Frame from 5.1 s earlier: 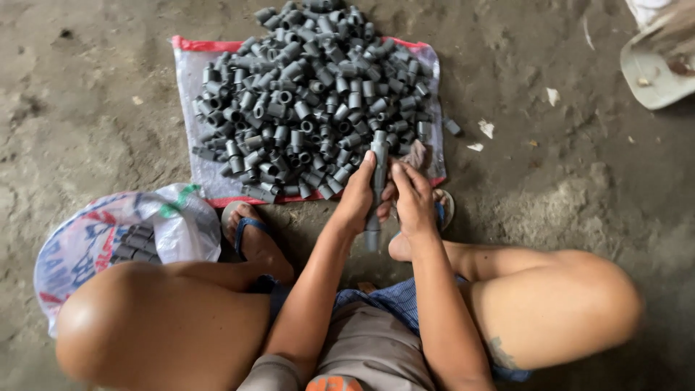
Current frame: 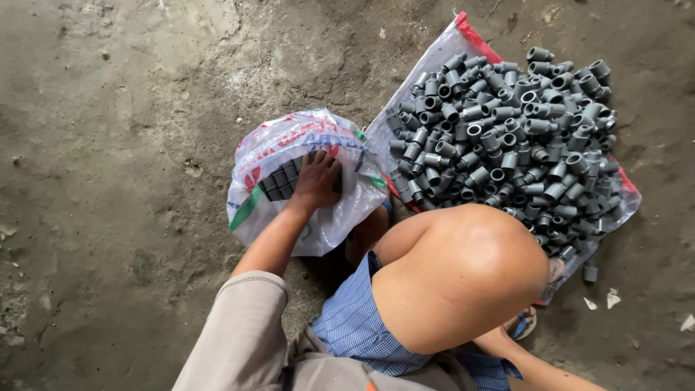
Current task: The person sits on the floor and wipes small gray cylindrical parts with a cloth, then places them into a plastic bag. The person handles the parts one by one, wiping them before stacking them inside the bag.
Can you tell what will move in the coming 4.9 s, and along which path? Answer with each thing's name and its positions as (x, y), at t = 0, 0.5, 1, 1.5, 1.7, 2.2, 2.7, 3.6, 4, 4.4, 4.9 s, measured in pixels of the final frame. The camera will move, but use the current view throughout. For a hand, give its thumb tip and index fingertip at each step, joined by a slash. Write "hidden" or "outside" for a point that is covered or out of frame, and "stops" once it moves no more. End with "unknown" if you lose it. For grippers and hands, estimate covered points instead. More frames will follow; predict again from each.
brownish wiping cloth: (554, 268) (554, 268) (554, 268) (554, 268) (554, 268) (554, 268) (529, 277) (509, 256) (509, 270) (542, 279) (663, 372)
stack of gray pipe fittings: hidden hidden hidden hidden (481, 240) (456, 246) (476, 237) (494, 233) (510, 246) (436, 220) (496, 201)
left hand: (338, 193)/(338, 169) (339, 194)/(336, 163) (312, 184)/(317, 160) (216, 160)/(213, 153) (381, 209)/(385, 185) (466, 232)/(461, 233) (495, 223)/(481, 211) (511, 213)/(516, 199) (519, 238)/(526, 223) (446, 216)/(448, 210) (495, 194)/(482, 175)

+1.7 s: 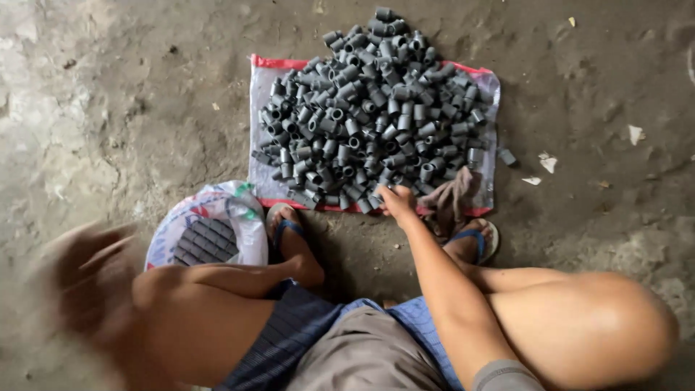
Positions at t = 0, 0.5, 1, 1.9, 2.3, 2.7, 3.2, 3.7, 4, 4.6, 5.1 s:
brownish wiping cloth: (450, 201) (450, 201) (439, 200) (371, 201) (373, 212) (395, 202) (520, 208) (465, 157) (451, 106) (396, 121) (388, 70)
stack of gray pipe fittings: (378, 199) (363, 217) (358, 202) (344, 193) (362, 193) (338, 208) (350, 166) (368, 107) (433, 50) (373, 82) (371, 80)
left hand: (141, 248)/(130, 232) (361, 201)/(362, 204) (358, 182)/(351, 180) (341, 170)/(341, 158) (359, 184)/(363, 169) (341, 200)/(341, 194) (361, 159)/(343, 152) (372, 105)/(373, 109) (434, 55)/(443, 37) (389, 112)/(377, 80) (388, 93)/(379, 85)
right hand: (377, 191)/(379, 197) (417, 191)/(423, 186) (462, 185)/(459, 190) (385, 180)/(381, 182) (375, 196)/(381, 202) (421, 193)/(418, 191) (533, 187)/(540, 161) (497, 119)/(484, 114) (484, 31)/(462, 14) (393, 46)/(391, 40) (365, 83)/(366, 48)

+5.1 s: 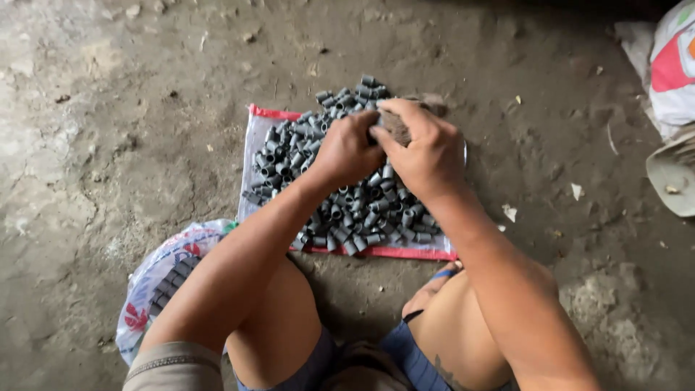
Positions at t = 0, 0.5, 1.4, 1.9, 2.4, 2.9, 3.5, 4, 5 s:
brownish wiping cloth: (400, 122) (426, 164) (430, 181) (396, 183) (397, 202) (443, 170) (452, 173) (429, 170) (413, 189)
stack of gray pipe fittings: (375, 128) (405, 131) hidden hidden hidden (330, 106) (310, 175) (373, 162) (380, 177)
left hand: (389, 140)/(380, 132) (415, 145)/(400, 121) (432, 138)/(401, 151) (426, 102)/(417, 99) (431, 124)/(431, 133) (346, 97)/(332, 121) (319, 171)/(312, 170) (383, 161)/(376, 154) (388, 170)/(389, 164)
right hand: (374, 130)/(380, 104) (418, 121)/(426, 99) (401, 178)/(407, 155) (383, 142)/(386, 141) (407, 174)/(406, 161) (446, 145)/(440, 124) (464, 151)/(459, 136) (443, 146)/(424, 131) (405, 167)/(403, 154)

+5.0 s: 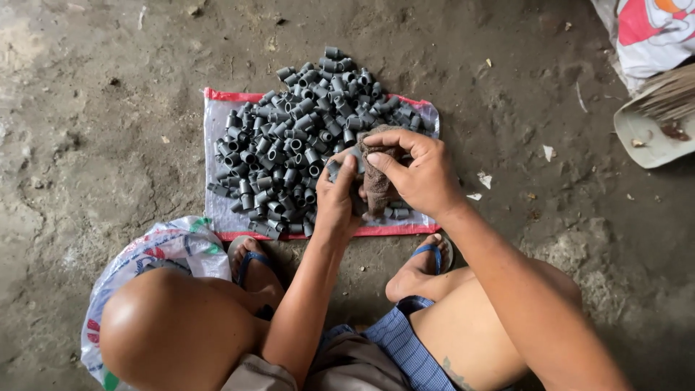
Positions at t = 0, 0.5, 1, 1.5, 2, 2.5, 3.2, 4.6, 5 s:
brownish wiping cloth: (379, 177) (380, 169) (394, 169) (391, 173) (423, 207) (404, 209) (420, 204) (445, 165) (438, 176)
stack of gray pipe fittings: (345, 165) (352, 173) (366, 182) (364, 196) (375, 199) (374, 171) (378, 174) (301, 163) (307, 163)
left hand: (353, 157)/(354, 149) (348, 158)/(351, 155) (360, 158)/(372, 165) (372, 173)/(376, 181) (370, 166)/(385, 182) (390, 178)/(381, 144) (403, 191)/(376, 154) (316, 154)/(308, 172) (320, 160)/(318, 170)
right hand: (368, 154)/(364, 139) (373, 150)/(368, 135) (395, 145)/(384, 130) (375, 192)/(374, 161) (385, 188)/(384, 173) (389, 157)/(390, 162) (387, 156)/(390, 164) (470, 148)/(461, 135) (456, 148)/(445, 139)

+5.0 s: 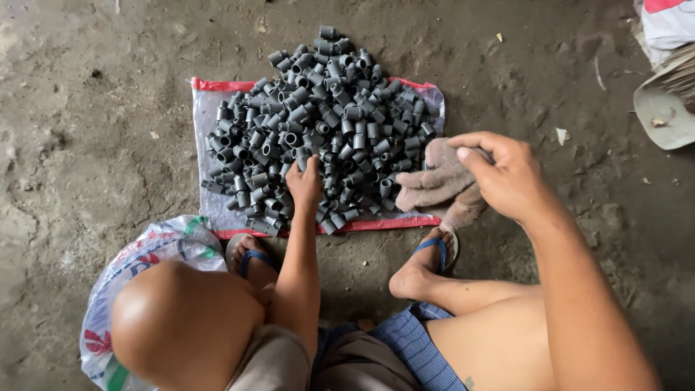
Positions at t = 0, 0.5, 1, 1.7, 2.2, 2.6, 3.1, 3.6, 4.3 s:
brownish wiping cloth: (443, 182) (404, 199) (415, 194) (408, 198) (422, 232) (426, 222) (428, 200) (402, 187) (437, 183)
stack of gray pipe fittings: (303, 160) (368, 181) (366, 187) (365, 195) (370, 209) (376, 203) (393, 194) (391, 206) (310, 190)
gray pipe fitting: hidden (396, 171) (391, 170) (398, 177) (403, 205) (413, 200) (407, 177) (398, 185) (302, 168)
left hand: (316, 156)/(315, 166) (389, 180)/(390, 206) (403, 190)/(388, 181) (396, 193)/(391, 200) (393, 204)/(394, 213) (402, 199)/(401, 205) (406, 200)/(408, 171) (383, 184)/(405, 205) (298, 172)/(316, 174)
right hand: (463, 152)/(450, 142) (384, 158)/(381, 140) (428, 182)/(402, 132) (393, 211)/(384, 155) (415, 211)/(402, 175) (420, 190)/(411, 172) (408, 175)/(408, 157) (391, 183)/(392, 160) (451, 164)/(448, 157)

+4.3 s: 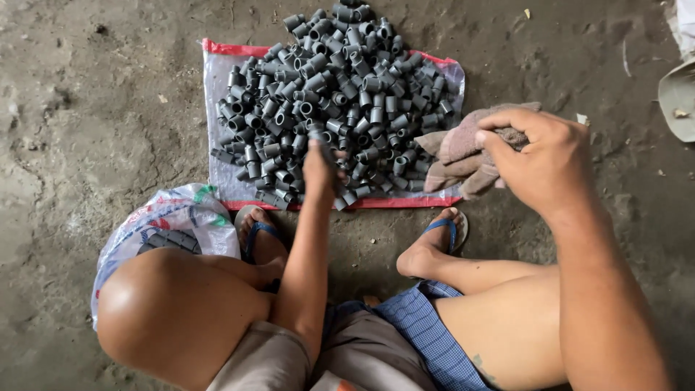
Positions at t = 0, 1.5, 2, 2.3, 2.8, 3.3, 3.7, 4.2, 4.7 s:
brownish wiping cloth: (467, 152) (442, 149) (449, 173) (451, 167) (450, 164) (457, 144) (444, 151) (457, 157) (443, 160)
stack of gray pipe fittings: (325, 161) (388, 165) (394, 167) (400, 164) (429, 147) (407, 143) (426, 161) (418, 167) (421, 161)
gray pipe fitting: (317, 137) (396, 132) (405, 126) (414, 128) (442, 122) (416, 110) (421, 120) (428, 132) (432, 131)
gray pipe fitting: hidden (434, 133) (437, 153) (464, 112) (455, 97) (425, 86) (453, 102) (438, 103) (447, 110)
left hand: (314, 141)/(331, 144) (371, 145)/(407, 138) (388, 149)/(413, 134) (397, 146)/(416, 130) (417, 150)/(428, 132) (396, 137)/(408, 102) (417, 152)/(433, 121) (410, 155)/(436, 137) (419, 153)/(439, 149)
right hand: (485, 132)/(483, 124) (447, 123)/(433, 112) (429, 172)/(438, 141) (464, 117)/(456, 122) (458, 108)/(437, 110) (499, 124)/(472, 83) (449, 133)/(462, 89) (464, 127)/(467, 90) (444, 139)/(451, 95)

